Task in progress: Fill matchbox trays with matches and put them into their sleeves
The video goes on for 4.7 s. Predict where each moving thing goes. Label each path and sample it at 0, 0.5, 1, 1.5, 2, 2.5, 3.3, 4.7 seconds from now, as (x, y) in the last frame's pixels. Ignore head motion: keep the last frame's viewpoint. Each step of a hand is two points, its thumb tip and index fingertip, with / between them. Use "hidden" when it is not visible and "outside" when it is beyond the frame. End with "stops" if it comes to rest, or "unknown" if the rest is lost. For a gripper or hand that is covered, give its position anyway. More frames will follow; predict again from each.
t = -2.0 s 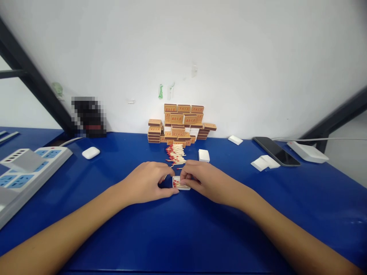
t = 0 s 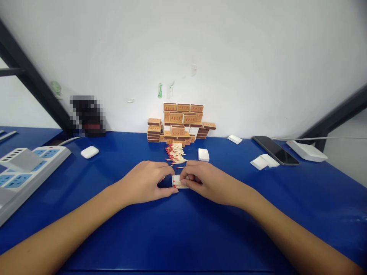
white matchbox tray: (181, 182) (181, 185) (181, 192) (180, 191) (180, 190) (180, 187) stops
small bunch of red-tipped matches: (179, 186) (179, 193) (179, 193) (179, 193) (179, 193) (179, 193) hidden hidden
bunch of red-tipped matches: hidden hidden (179, 161) (181, 167) (182, 170) (191, 164) (179, 184) (179, 184)
left hand: (176, 189)/(169, 182) (175, 193)/(171, 185) (177, 200)/(170, 190) (176, 200)/(170, 191) (176, 199)/(170, 189) (176, 196)/(168, 188) (176, 194)/(169, 186) (176, 193)/(170, 184)
right hand: (185, 180)/(185, 186) (186, 172)/(185, 176) (180, 164)/(182, 162) (182, 169)/(183, 167) (184, 169)/(188, 172) (193, 163)/(197, 167) (187, 182)/(190, 185) (190, 182)/(191, 187)

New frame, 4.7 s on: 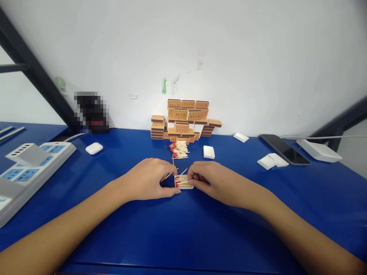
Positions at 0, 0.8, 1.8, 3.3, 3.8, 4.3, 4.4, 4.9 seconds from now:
right hand: (194, 180)/(195, 185) (193, 181)/(194, 186) (188, 182)/(189, 185) (184, 178)/(186, 180) (185, 177)/(187, 180) (187, 178)/(189, 181) (187, 177)/(189, 181) (190, 181)/(189, 185)

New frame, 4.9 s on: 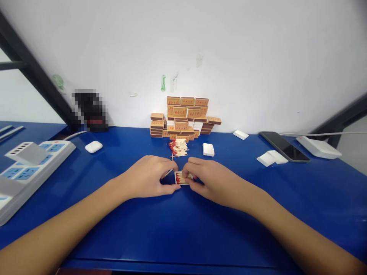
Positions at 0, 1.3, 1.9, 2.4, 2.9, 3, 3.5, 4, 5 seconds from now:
white matchbox tray: (183, 178) (183, 178) (183, 178) (184, 179) (185, 179) (184, 179) (186, 184) (183, 188) (183, 188)
bunch of red-tipped matches: (182, 177) (181, 177) (182, 177) (183, 178) (183, 179) (183, 179) (183, 186) stops
left hand: (179, 185)/(167, 181) (179, 185)/(167, 180) (179, 185)/(168, 180) (179, 185)/(169, 181) (180, 185)/(169, 181) (179, 185)/(169, 181) (180, 192)/(176, 184) (168, 173)/(161, 167) (170, 171)/(170, 173)
right hand: (190, 179)/(189, 182) (186, 178)/(188, 182) (189, 177)/(192, 181) (192, 177)/(193, 180) (192, 179)/(193, 180) (190, 179)/(193, 182) (192, 167)/(188, 166) (184, 171)/(186, 174) (184, 159)/(186, 163)

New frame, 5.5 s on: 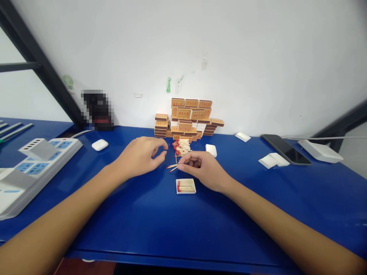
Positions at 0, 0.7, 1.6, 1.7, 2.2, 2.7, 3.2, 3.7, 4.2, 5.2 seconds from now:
white matchbox tray: (186, 186) (186, 186) (186, 186) (186, 186) (185, 184) (184, 181) (184, 181) (184, 178) stops
few red-tipped matches: (174, 167) (178, 170) (185, 182) (184, 184) (183, 182) hidden hidden hidden hidden hidden
bunch of red-tipped matches: hidden hidden hidden hidden hidden (182, 154) (187, 158) (194, 157) (186, 174) (185, 175)
left hand: (162, 153)/(166, 152) (164, 157)/(168, 157) (163, 171)/(170, 169) (167, 183)/(172, 176) (177, 192)/(174, 183) (175, 187)/(173, 182) (175, 188)/(173, 181) (177, 186)/(175, 178) stops
right hand: (177, 166)/(180, 167) (180, 169)/(183, 172) (194, 178)/(196, 185) (193, 181)/(194, 188) (188, 179)/(190, 184) (185, 157)/(184, 156) (189, 158)/(192, 159) (199, 156)/(200, 159) (190, 174)/(193, 173) (195, 172)/(200, 179)

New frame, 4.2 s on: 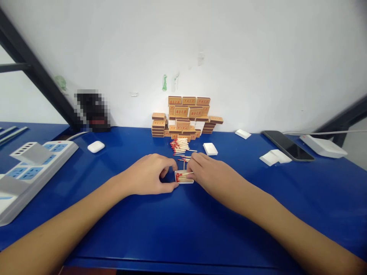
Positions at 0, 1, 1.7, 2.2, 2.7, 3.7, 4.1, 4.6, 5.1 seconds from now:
single red-tipped match: (185, 165) (185, 165) (185, 165) (184, 167) (184, 168) (183, 173) (184, 175) (182, 176) hidden
right hand: (189, 175)/(191, 174) (193, 173)/(198, 180) (190, 176)/(197, 181) (183, 163)/(194, 169) (188, 166)/(192, 170) (189, 170)/(193, 174) (190, 176)/(193, 178) (186, 176)/(190, 180) (190, 176)/(192, 179)

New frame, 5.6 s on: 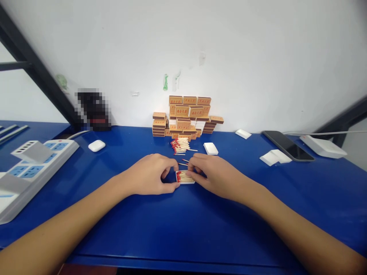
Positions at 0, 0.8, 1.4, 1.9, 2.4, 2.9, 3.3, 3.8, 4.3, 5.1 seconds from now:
pair of red-tipped matches: (184, 162) (184, 163) (184, 163) (185, 166) (187, 160) (188, 159) (188, 163) (181, 175) hidden hidden
right hand: (190, 172)/(195, 177) (191, 161)/(194, 165) (189, 160)/(193, 165) (188, 165)/(191, 167) (192, 163)/(195, 166) (190, 160)/(192, 159) (192, 160)/(196, 164) (190, 171)/(189, 175) (181, 156)/(183, 155) (185, 156)/(188, 159)

